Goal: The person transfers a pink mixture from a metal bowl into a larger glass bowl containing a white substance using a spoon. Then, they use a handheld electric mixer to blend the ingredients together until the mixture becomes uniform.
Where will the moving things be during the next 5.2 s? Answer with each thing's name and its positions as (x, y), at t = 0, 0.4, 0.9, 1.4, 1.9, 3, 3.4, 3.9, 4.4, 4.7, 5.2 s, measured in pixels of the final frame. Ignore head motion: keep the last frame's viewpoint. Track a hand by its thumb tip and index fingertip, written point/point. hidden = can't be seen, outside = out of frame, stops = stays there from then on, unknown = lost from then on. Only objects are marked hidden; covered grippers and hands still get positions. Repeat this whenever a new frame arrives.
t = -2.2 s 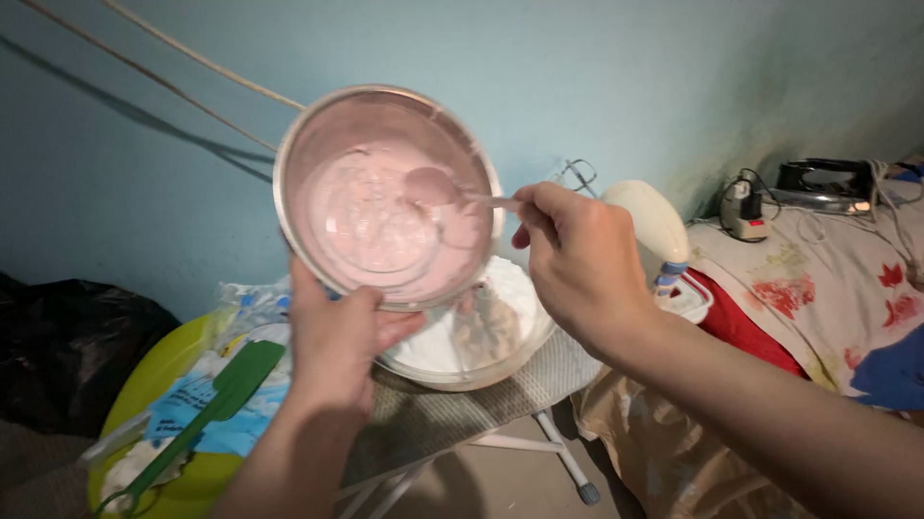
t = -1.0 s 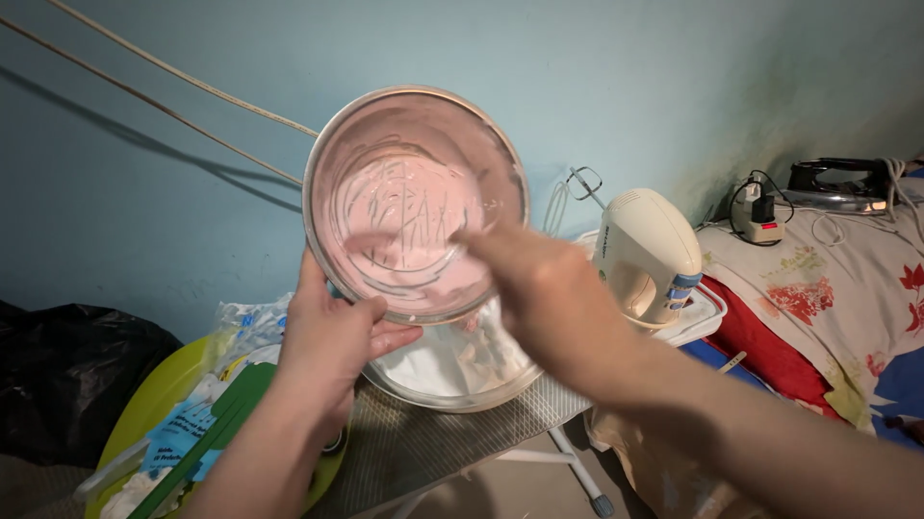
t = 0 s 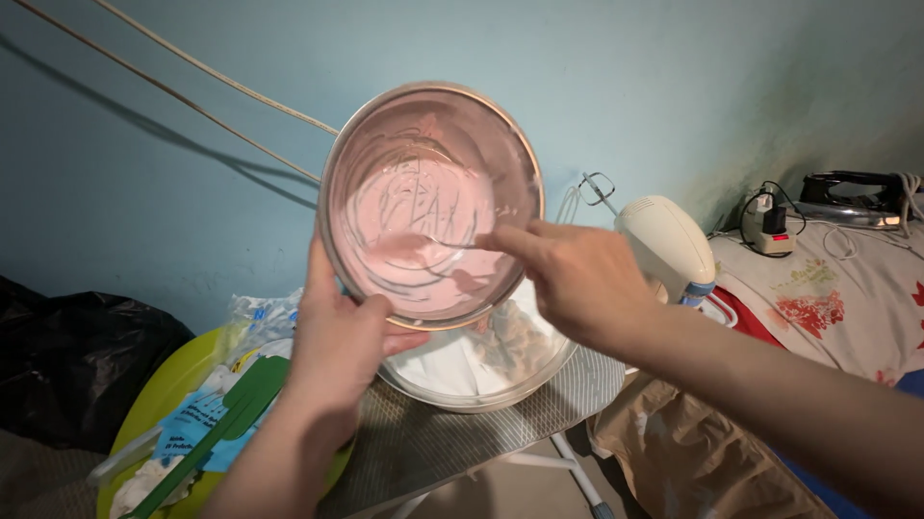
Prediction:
metal bowl with pink mixture: (430, 205) (432, 199) (431, 204) (430, 202) (422, 190) (435, 218) (395, 195) (416, 196) (399, 198) (416, 198) (407, 196)
metal spoon: (448, 245) (453, 249) (490, 208) (514, 216) (508, 210) (437, 287) (458, 197) (483, 213) (491, 221) (465, 222) (467, 213)
left hand: (389, 299)/(344, 206) (379, 297)/(339, 193) (384, 301)/(330, 202) (373, 303)/(315, 175) (374, 305)/(304, 178) (390, 314)/(334, 195) (383, 291)/(293, 222) (394, 293)/(313, 218) (383, 296)/(300, 229) (399, 297)/(322, 226) (385, 293)/(317, 220)
right hand: (526, 258)/(483, 244) (545, 267)/(501, 249) (567, 243)/(529, 217) (573, 249)/(534, 220) (562, 250)/(532, 216) (472, 300)/(460, 296) (503, 216)/(486, 210) (517, 239)/(508, 230) (517, 244)/(511, 238) (489, 251)/(489, 238) (499, 222)/(491, 216)

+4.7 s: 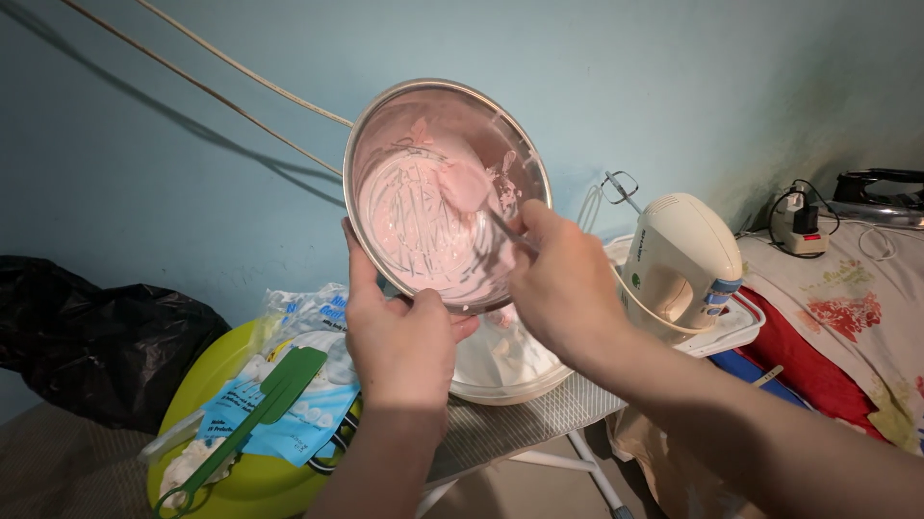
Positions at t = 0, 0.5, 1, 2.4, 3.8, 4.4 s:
metal bowl with pink mixture: (448, 195) (438, 193) (450, 228) (438, 197) (449, 188) (428, 195)
metal spoon: (495, 219) (497, 210) (509, 175) (463, 189) (456, 279) (525, 216)
left hand: (430, 292)/(356, 222) (418, 287)/(352, 217) (401, 296)/(355, 212) (399, 296)/(364, 225) (412, 289)/(339, 191) (384, 293)/(315, 180)
right hand: (519, 248)/(518, 235) (530, 220)/(520, 214) (564, 173)/(549, 177) (532, 214)/(495, 187) (498, 300)/(478, 286) (574, 228)/(548, 219)

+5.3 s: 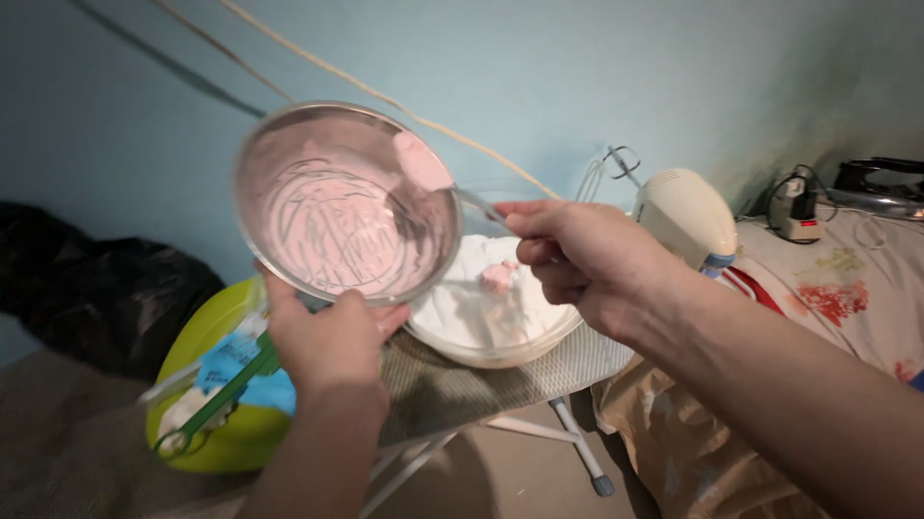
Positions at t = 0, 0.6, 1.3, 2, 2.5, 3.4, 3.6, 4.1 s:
metal bowl with pink mixture: (348, 203) (101, 316) outside (99, 390) stops
metal spoon: (462, 193) (431, 228) (319, 280) (375, 259) (512, 233) (506, 226) (500, 232) (478, 244)
cream electric hand mixer: (686, 228) (686, 228) (686, 228) (686, 228) (686, 228) (688, 238) (710, 253) (842, 184)
left hand: (360, 305)/(272, 244) (163, 427)/(45, 443) (18, 504)/outside (230, 319)/(220, 320) (545, 268)/(564, 271) (509, 266)/(515, 259) (501, 268)/(507, 263) (481, 275)/(484, 274)
right hand: (519, 222)/(495, 214) (472, 266)/(449, 241) (347, 326)/(341, 293) (391, 315)/(398, 270) (546, 291)/(533, 281) (687, 259)/(687, 247) (734, 255)/(728, 244) (884, 152)/(883, 163)

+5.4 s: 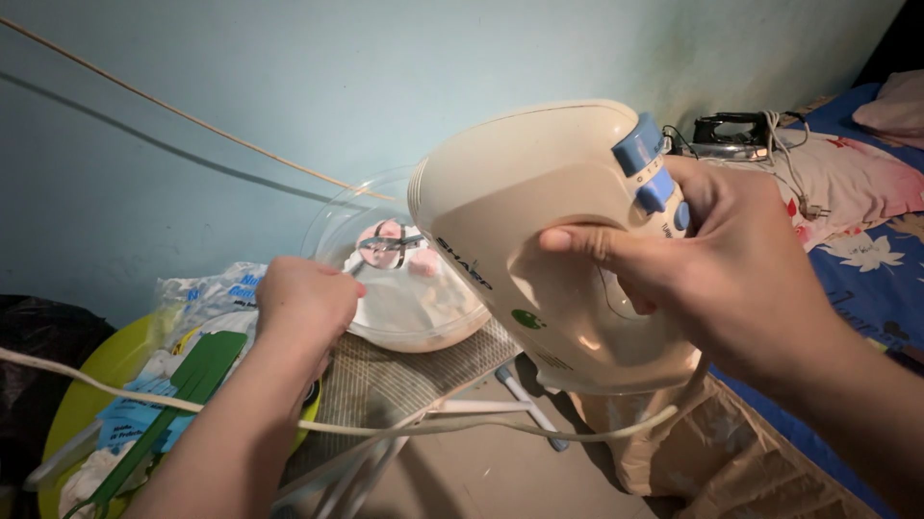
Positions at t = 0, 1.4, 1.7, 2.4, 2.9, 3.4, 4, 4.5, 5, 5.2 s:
metal spoon: (361, 262) (350, 270) (350, 270) (365, 267) (359, 260) (331, 261) (342, 270) (337, 269) (340, 265) (342, 257)
cream electric hand mixer: (556, 245) (537, 247) (526, 259) (539, 242) (548, 222) (584, 224) (530, 244) (517, 238) (533, 222) (519, 244)
left hand: (360, 292)/(350, 290) (333, 292)/(338, 290) (331, 286)/(332, 285) (351, 286)/(348, 295) (339, 288)/(349, 302) (312, 287)/(322, 301) (328, 289)/(339, 299) (323, 275)/(333, 295) (324, 277)/(337, 300) (328, 271)/(331, 287)
right hand: (563, 251)/(580, 242) (531, 243)/(549, 236) (513, 254)/(536, 237) (546, 214)/(571, 228) (558, 196)/(583, 206) (592, 195)/(619, 207) (538, 236)/(556, 226) (526, 238)/(543, 223) (539, 225)/(560, 216) (527, 250)/(557, 233)

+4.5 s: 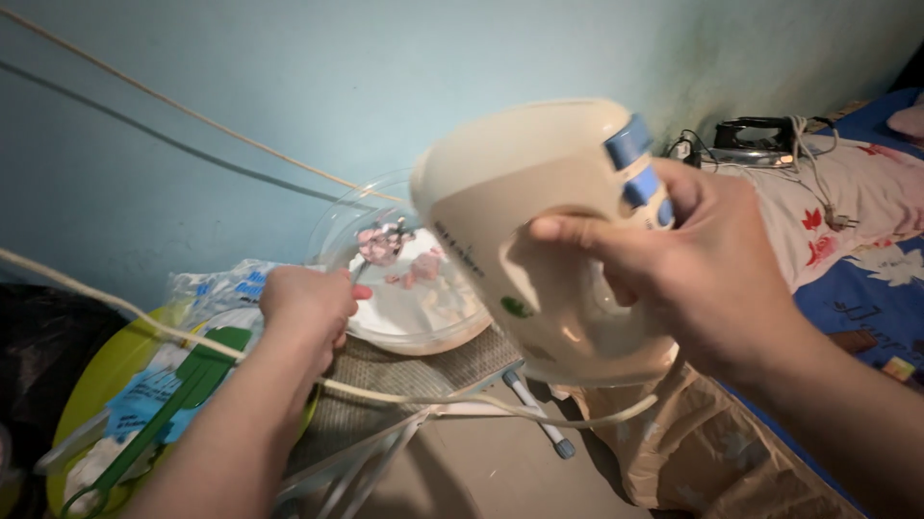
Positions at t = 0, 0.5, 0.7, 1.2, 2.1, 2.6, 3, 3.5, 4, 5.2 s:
metal spoon: (361, 267) (364, 263) (366, 255) (348, 263) outside outside outside outside outside hidden
cream electric hand mixer: (543, 241) (559, 226) (544, 247) (579, 220) (451, 303) (439, 325) (333, 487) hidden hidden (553, 333)
left hand: (348, 272)/(356, 292) (348, 275)/(360, 297) (352, 269)/(355, 284) (332, 268)/(341, 292) outside outside outside outside outside (328, 354)/(331, 347)
right hand: (552, 241)/(567, 227) (565, 229)/(585, 221) (552, 253)/(581, 237) (585, 219)/(611, 215) (419, 251)/(439, 255) (414, 288)/(458, 298) (303, 419)/(386, 431) unknown

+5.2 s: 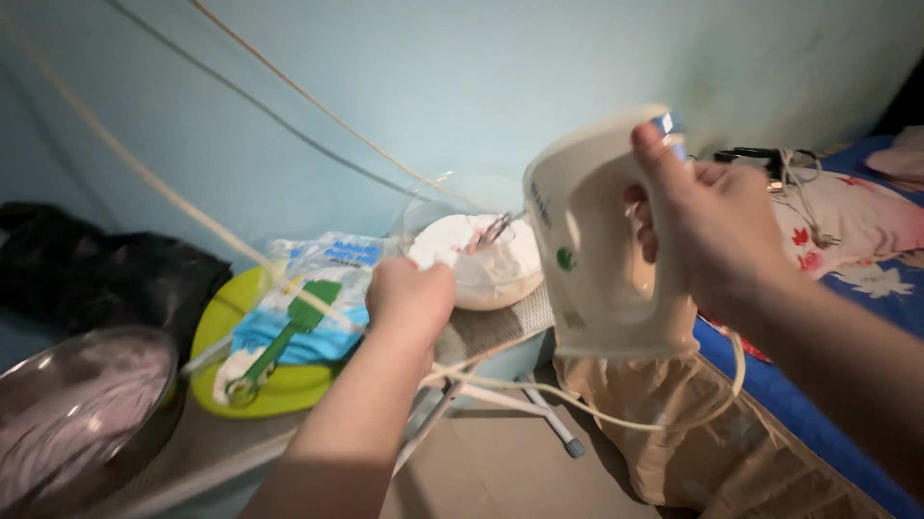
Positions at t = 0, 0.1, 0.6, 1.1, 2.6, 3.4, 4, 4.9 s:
cream electric hand mixer: (609, 235) (599, 254) (566, 277) (561, 259) (566, 251) (560, 259) (528, 226) (546, 233)
left hand: (443, 271)/(435, 275) (450, 288)/(455, 288) (458, 284)/(441, 277) (452, 284)/(420, 262) (467, 283)/(429, 269) (469, 283)/(430, 269) stops
right hand: (645, 139)/(634, 205) (625, 158)/(621, 220) (594, 190)/(584, 252) (590, 172)/(582, 237) (582, 171)/(582, 228) (579, 176)/(577, 238) (509, 181)/(544, 210) (534, 184)/(563, 218)

